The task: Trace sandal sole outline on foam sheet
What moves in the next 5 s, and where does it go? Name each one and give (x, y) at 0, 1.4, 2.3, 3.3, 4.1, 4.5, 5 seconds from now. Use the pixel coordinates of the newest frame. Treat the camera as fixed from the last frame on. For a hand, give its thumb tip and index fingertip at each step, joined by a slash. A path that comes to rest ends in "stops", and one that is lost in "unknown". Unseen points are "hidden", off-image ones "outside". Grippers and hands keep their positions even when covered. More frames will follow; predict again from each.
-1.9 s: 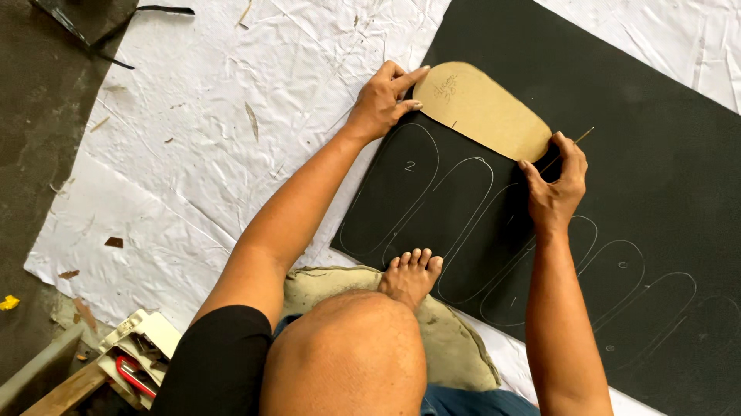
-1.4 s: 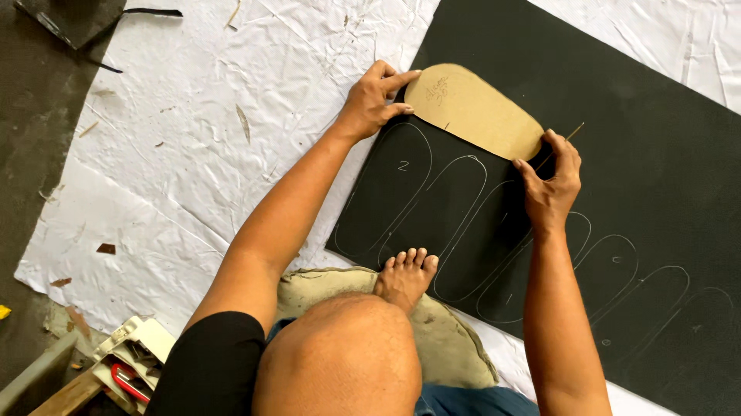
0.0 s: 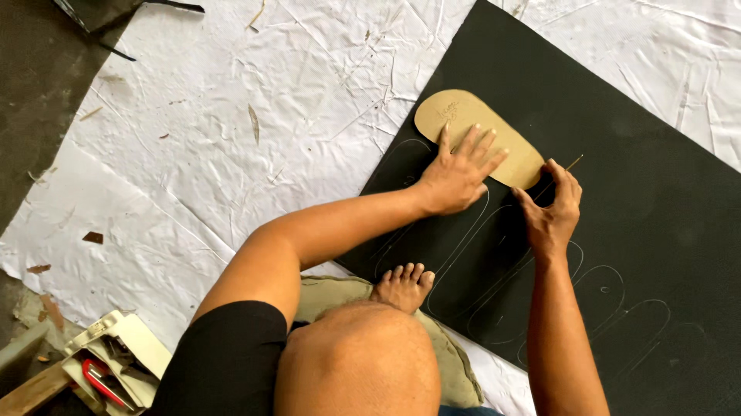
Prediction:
tan cardboard sole template: (478, 138) (480, 135) (482, 136) (483, 137) (497, 145) (471, 114) (316, 45)
thin marking pen: (571, 166) hidden hidden hidden hidden (577, 188) (495, 122)
left hand: (480, 179)/(499, 156) (499, 197)/(482, 176) (493, 192)/(497, 161) (546, 144)/(500, 138) (545, 121)/(521, 128) (444, 118)/(445, 84) (311, 76)/(305, 64)
right hand: (515, 190)/(554, 162) (424, 107)/(422, 105) (460, 85)/(454, 77) (503, 173)/(508, 180) (452, 142)/(448, 138) (576, 178)/(567, 173) (473, 119)/(469, 117)

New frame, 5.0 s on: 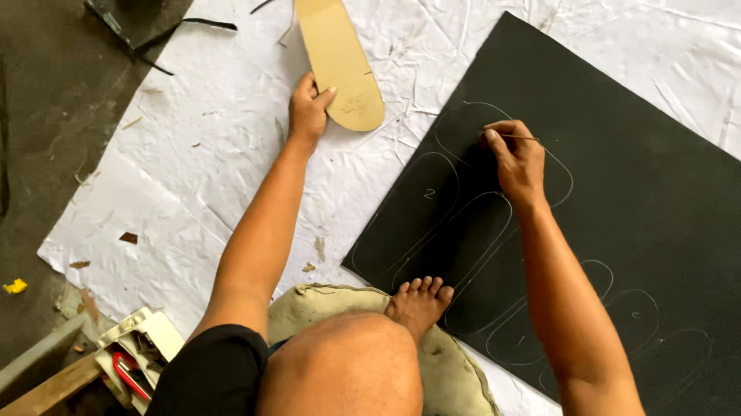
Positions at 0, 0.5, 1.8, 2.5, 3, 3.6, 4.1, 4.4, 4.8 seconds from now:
tan cardboard sole template: (338, 60) (336, 67) (545, 213) outside outside outside outside outside hidden
tan cardboard sole template: hidden hidden hidden outside outside outside outside outside (686, 231)
thin marking pen: (515, 136) (508, 125) (653, 297) hidden hidden hidden outside outside (708, 404)
black foam sheet: (602, 254) (602, 254) (602, 254) (625, 267) (617, 240) (620, 242) (611, 246) (611, 254) (611, 254)
left hand: (333, 90)/(327, 78) (326, 89)/(327, 93) (505, 174)/(509, 163) (434, 234)/(432, 203) (392, 192)/(390, 177) (391, 193)/(384, 183) (392, 185)/(388, 174) (385, 182)/(379, 167) (449, 159)/(450, 143)
right hand: (493, 133)/(489, 131) (485, 123)/(483, 126) (636, 268)/(634, 266) outside outside outside outside outside (735, 144)/outside

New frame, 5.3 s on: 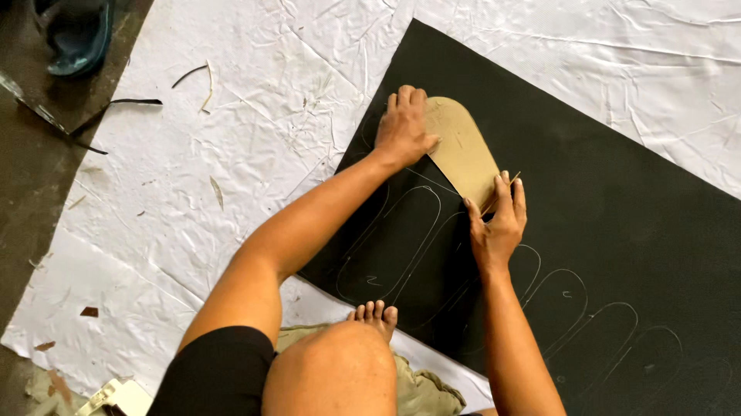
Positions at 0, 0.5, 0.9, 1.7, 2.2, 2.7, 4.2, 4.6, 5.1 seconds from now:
tan cardboard sole template: (460, 153) (463, 82) (466, 93) (460, 83) (452, 83) (446, 78) (445, 79) (447, 80) (451, 83)
thin marking pen: (509, 185) (535, 166) (527, 127) (532, 103) (515, 102) (517, 71) hidden hidden hidden
left hand: (437, 141)/(423, 100) (479, 131)/(492, 100) (435, 67)/(422, 26) (431, 80)/(443, 69) (468, 126)/(471, 89) (459, 119)/(470, 87) (452, 134)/(459, 103) (455, 124)/(472, 94) (458, 109)/(470, 100)
right hand: (468, 201)/(497, 181) (518, 163)/(534, 145) (474, 153)/(519, 122) (486, 138)/(512, 109) (483, 93)/(519, 61) (504, 64)/(510, 46) (425, 22)/(426, 35) (514, 99)/(515, 100) (482, 126)/(489, 130)

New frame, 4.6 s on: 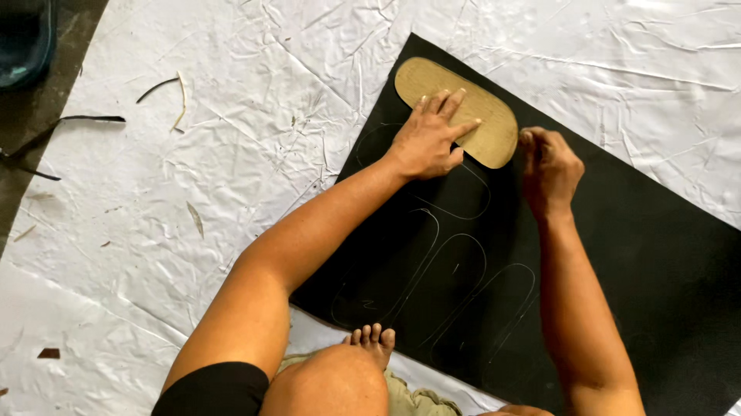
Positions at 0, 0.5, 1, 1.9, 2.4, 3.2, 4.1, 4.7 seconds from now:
tan cardboard sole template: (456, 110) (457, 110) (473, 121) (457, 110) (350, 71) (443, 300) (553, 244) (553, 244)
thin marking pen: hidden hidden hidden (528, 198) (522, 139) (494, 347) (621, 348) (632, 374)
left hand: (461, 152)/(479, 121) (464, 137)/(476, 126) (522, 89)/(497, 101) (454, 138)/(472, 88) (352, 81)/(340, 74) (441, 313)/(440, 294) (480, 260)/(483, 240) (358, 253)/(331, 227)
right hand: (523, 130)/(523, 130) (491, 158)/(497, 161) (425, 112)/(428, 108) (510, 181)/(501, 172) (515, 128)/(509, 131) (477, 323)/(469, 315) (594, 329)/(619, 321) (609, 358)/(634, 349)

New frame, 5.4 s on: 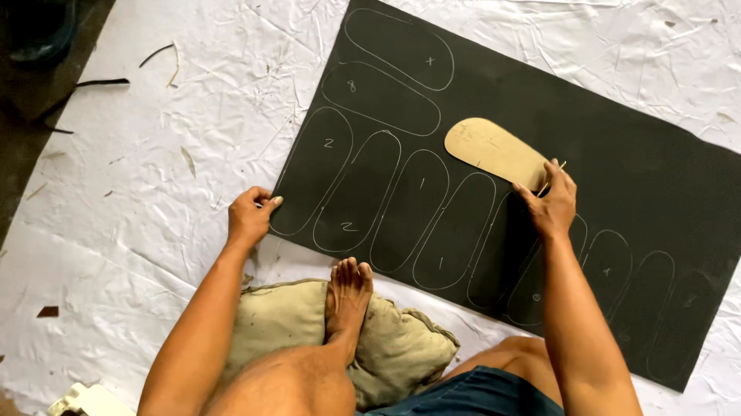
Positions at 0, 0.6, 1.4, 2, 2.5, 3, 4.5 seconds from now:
tan cardboard sole template: (499, 154) (461, 155) (461, 151) (462, 151) (461, 153) (459, 153) (454, 152)
thin marking pen: (553, 177) (525, 186) (522, 186) (535, 192) (526, 190) (522, 188) hidden
black foam sheet: (509, 191) (474, 184) stops
left hand: (277, 202)/(269, 200) (359, 159)/(357, 146) (400, 154)/(407, 136) (418, 169)/(430, 141) (462, 210)/(474, 170) (461, 211)/(469, 170) (459, 194)/(467, 171)
right hand: (512, 188)/(543, 164) (495, 190)/(516, 174) (499, 188)/(515, 175) (509, 189)/(526, 176) (501, 192)/(517, 179) (500, 193)/(511, 180) (492, 140)/(491, 141)

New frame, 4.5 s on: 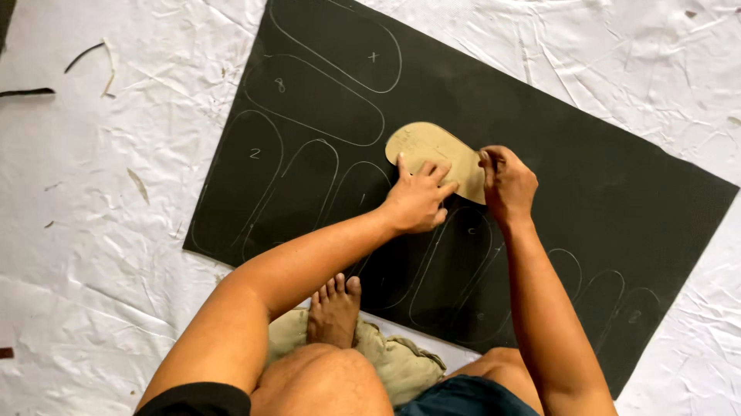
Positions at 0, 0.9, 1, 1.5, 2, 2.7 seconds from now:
tan cardboard sole template: (441, 162) (450, 166) (451, 169) (456, 168) (450, 158) (129, 232)
thin marking pen: hidden hidden hidden hidden (478, 233) (439, 144)
left hand: (445, 212)/(455, 186) (500, 159)/(460, 168) (500, 150)/(467, 162) (502, 131)/(476, 136) (430, 176)/(440, 123) (156, 279)/(153, 277)
right hand: (483, 154)/(482, 154) (507, 192)/(507, 193) (495, 195)/(497, 197) (395, 161)/(398, 162) (462, 219)/(458, 216) (416, 143)/(413, 140)

